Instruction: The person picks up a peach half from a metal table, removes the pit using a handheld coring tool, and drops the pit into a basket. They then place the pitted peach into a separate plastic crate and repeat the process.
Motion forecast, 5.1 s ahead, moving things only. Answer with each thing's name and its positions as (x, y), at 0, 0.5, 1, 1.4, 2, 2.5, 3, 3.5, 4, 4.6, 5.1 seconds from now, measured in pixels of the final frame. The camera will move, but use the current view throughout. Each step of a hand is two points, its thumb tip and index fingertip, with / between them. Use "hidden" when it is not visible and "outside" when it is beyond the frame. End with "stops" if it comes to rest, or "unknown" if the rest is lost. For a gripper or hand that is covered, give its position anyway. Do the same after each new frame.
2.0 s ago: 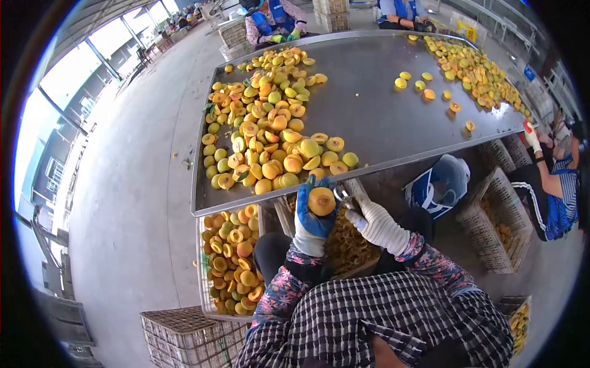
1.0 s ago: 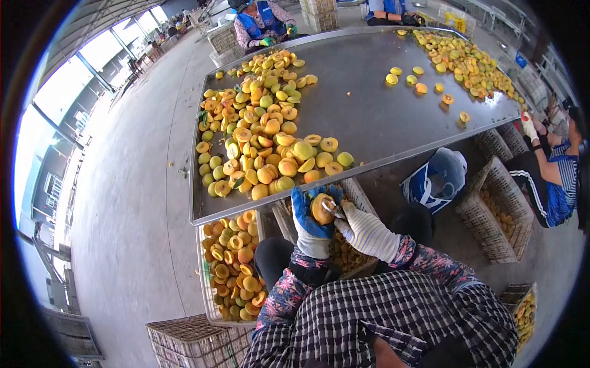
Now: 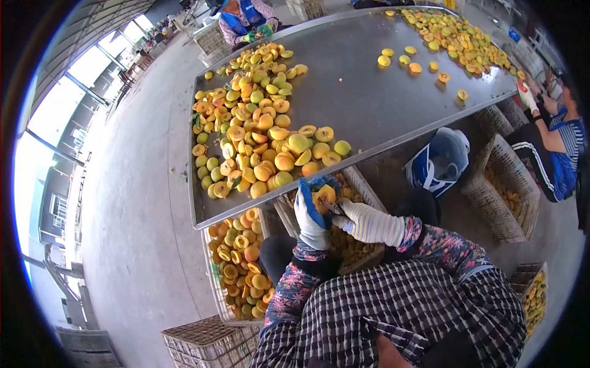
metal coring tool: (335, 210) (338, 214) (353, 216) (353, 216) (349, 210) (314, 198) (325, 209) (330, 209) (331, 210) (340, 212) (346, 220)
yellow-orange peach half: hidden hidden hidden hidden (262, 165) (299, 192) (313, 201) (317, 200) (325, 203) (303, 203) hidden
left hand: (313, 188)/(320, 179) (321, 183)/(339, 189) (266, 205)/(263, 203) (288, 160)/(274, 156) (252, 163)/(254, 147) (281, 189)/(292, 170) (284, 185)/(315, 181) (302, 189)/(316, 180) (306, 177)/(325, 180) (290, 186)/(294, 184) (286, 171)/(277, 169)
right hand: (337, 224)/(338, 210) (342, 214)/(341, 230) (358, 227)/(354, 219) (357, 223)/(357, 207) (350, 218)/(342, 205) (321, 210)/(324, 193) (332, 218)/(334, 207) (333, 221)/(331, 214) (335, 216)/(333, 230) (345, 221)/(345, 233) (355, 229)/(345, 217)

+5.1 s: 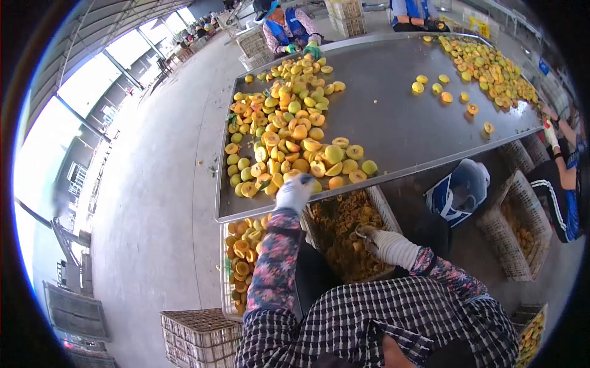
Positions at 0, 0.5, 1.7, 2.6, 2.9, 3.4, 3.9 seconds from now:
metal coring tool: (362, 235) (367, 243) (349, 213) (353, 219) (351, 214) (351, 225) (352, 220)
yellow-green peach half: (314, 186) hidden (337, 203) (343, 212) (343, 207) (344, 211) (348, 212)
left hand: (315, 181)/(306, 178) (325, 183)/(314, 175) (315, 191)/(340, 187) (322, 193)/(347, 197) (314, 193)/(345, 189) (322, 190)/(348, 197) (332, 187)/(353, 198)
right hand: (370, 244)/(363, 232) (371, 253)/(365, 236) (353, 220)/(358, 212) (358, 235)/(360, 222) (353, 227)/(351, 215) (350, 234)/(346, 228) (356, 222)/(354, 241)

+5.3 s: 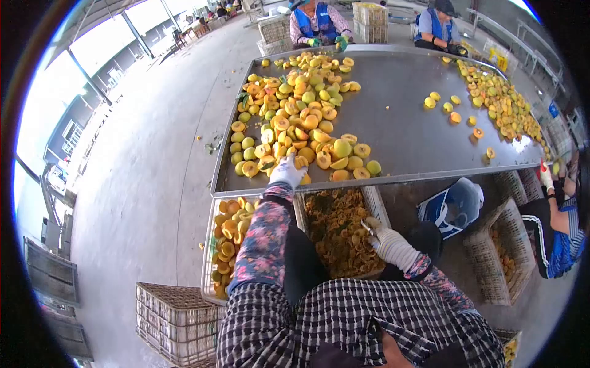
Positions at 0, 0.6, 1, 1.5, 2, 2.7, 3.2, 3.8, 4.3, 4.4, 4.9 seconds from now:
metal coring tool: (369, 228) (362, 207) (354, 192) (356, 200) (356, 203) (361, 207) (360, 206) (365, 204) (379, 233) (377, 235) (352, 231)
orange peach half: (300, 162) (313, 168) (345, 186) (348, 193) (347, 196) (352, 200) (350, 198) (347, 194) (289, 195) hidden hidden
left hand: (305, 170)/(290, 153) (293, 162)/(310, 149) (328, 176)/(337, 162) (341, 177)/(348, 171) (352, 186)/(339, 168) (341, 171)/(353, 182) (337, 171)/(350, 179) (333, 174)/(350, 181) (271, 173)/(287, 176) (245, 190)/(247, 188) (307, 171)/(300, 155)
right hand: (373, 239)/(369, 222) (365, 222)/(365, 210) (358, 207)/(364, 187) (360, 214)/(364, 201) (357, 216)/(357, 204) (369, 209)/(360, 227) (364, 220)/(360, 225) (369, 219)/(378, 211) (378, 237)/(385, 229) (377, 241)/(385, 233) (356, 244)/(350, 236)

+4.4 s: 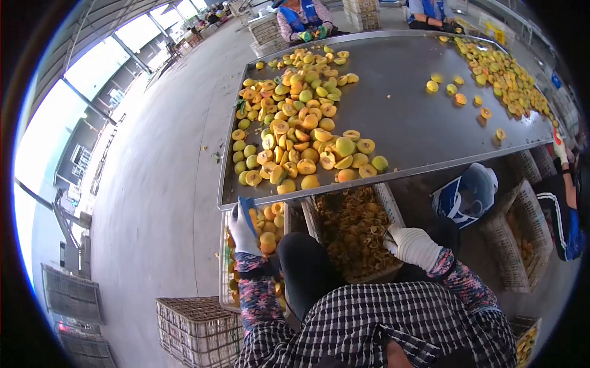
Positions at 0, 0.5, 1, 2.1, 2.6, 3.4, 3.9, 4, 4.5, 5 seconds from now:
metal coring tool: (387, 236) (360, 235) (370, 223) (361, 212) (362, 214) (363, 215) (371, 218) (373, 218) stops
yellow-orange peach half: hidden hidden (324, 167) (351, 202) (356, 202) (362, 205) (372, 206) (372, 208) (376, 203) (343, 197)
left hand: (247, 203)/(249, 200) (309, 176)/(301, 159) (324, 159)/(319, 152) (335, 191)/(346, 186) (353, 190)/(355, 186) (351, 178)/(365, 190) (360, 182)/(376, 191) (359, 182)/(377, 192) (362, 181)/(373, 190) (322, 180)/(337, 180)
right hand: (387, 243)/(395, 234) (364, 249)/(359, 240) (374, 234)/(367, 223) (360, 226)/(363, 207) (362, 226)/(362, 215) (366, 229)/(364, 225) (372, 231)/(366, 226) (373, 232)/(367, 227) (377, 236)/(374, 229) (381, 233)/(380, 228)

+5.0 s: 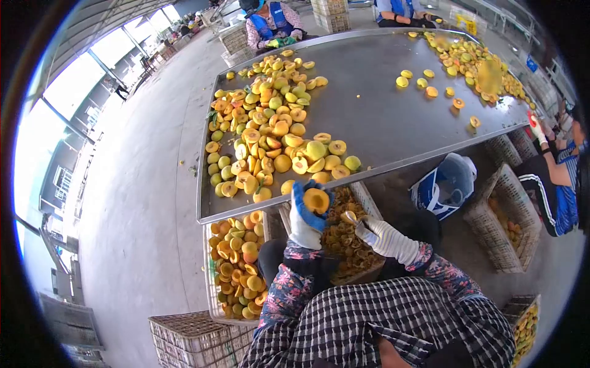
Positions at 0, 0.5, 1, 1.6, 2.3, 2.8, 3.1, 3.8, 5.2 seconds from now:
metal coring tool: (352, 218) (351, 237) (352, 238) (325, 207) (339, 226) (330, 227) (332, 229) (359, 239) (340, 209)
yellow peach half: (288, 187) (288, 187) (288, 185) (313, 201) (327, 214) (328, 211) (328, 213) hidden hidden
left hand: (293, 186)/(309, 184) (258, 188)/(252, 185) (286, 172)/(283, 167) (285, 189)/(309, 185) (319, 194)/(331, 196) (322, 199)/(329, 193) (313, 189)/(332, 195) (252, 195)/(244, 192) (286, 182)/(304, 177)
right hand: (358, 232)/(357, 227) (355, 247)/(358, 232) (354, 248)/(355, 232) (332, 221)/(339, 207) (342, 234)/(341, 218) (332, 235)/(331, 227) (339, 226)/(337, 247) (362, 248)/(355, 233) (346, 225)/(344, 212)

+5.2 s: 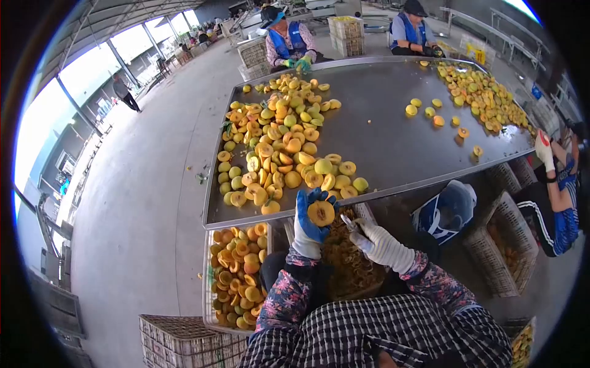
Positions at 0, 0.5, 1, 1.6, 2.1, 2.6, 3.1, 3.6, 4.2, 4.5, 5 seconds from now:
metal coring tool: (349, 224) (338, 228) (341, 239) (343, 236) (350, 240) (356, 254) (356, 238) (358, 233) (332, 219) (336, 228) (339, 234)
yellow-orange peach half: (321, 213) (326, 221) (332, 229) (338, 226) (341, 223) hidden hidden hidden hidden hidden hidden
yellow peach half: (313, 178) (313, 178) (313, 178) (313, 178) (313, 178) (313, 178) (313, 184) (311, 191) (323, 213) (326, 220) (329, 224)
left hand: (299, 195)/(316, 192) (315, 205)/(328, 205) (316, 202)/(340, 212) (321, 201)/(345, 215) (326, 202)/(341, 205) (270, 214)/(261, 208) (319, 181)/(307, 169) (310, 186)/(316, 184) (315, 208)/(322, 199) (309, 210)/(325, 205) (311, 204)/(334, 209)
right hand: (354, 239)/(352, 227) (340, 241)/(346, 230) (343, 251)/(344, 237) (343, 249)/(342, 249) (355, 245)/(350, 260) (359, 265)/(355, 246) (353, 246)/(344, 241) (357, 244)/(351, 231) (335, 233)/(342, 217) (339, 241)/(342, 223) (341, 245)/(342, 233)

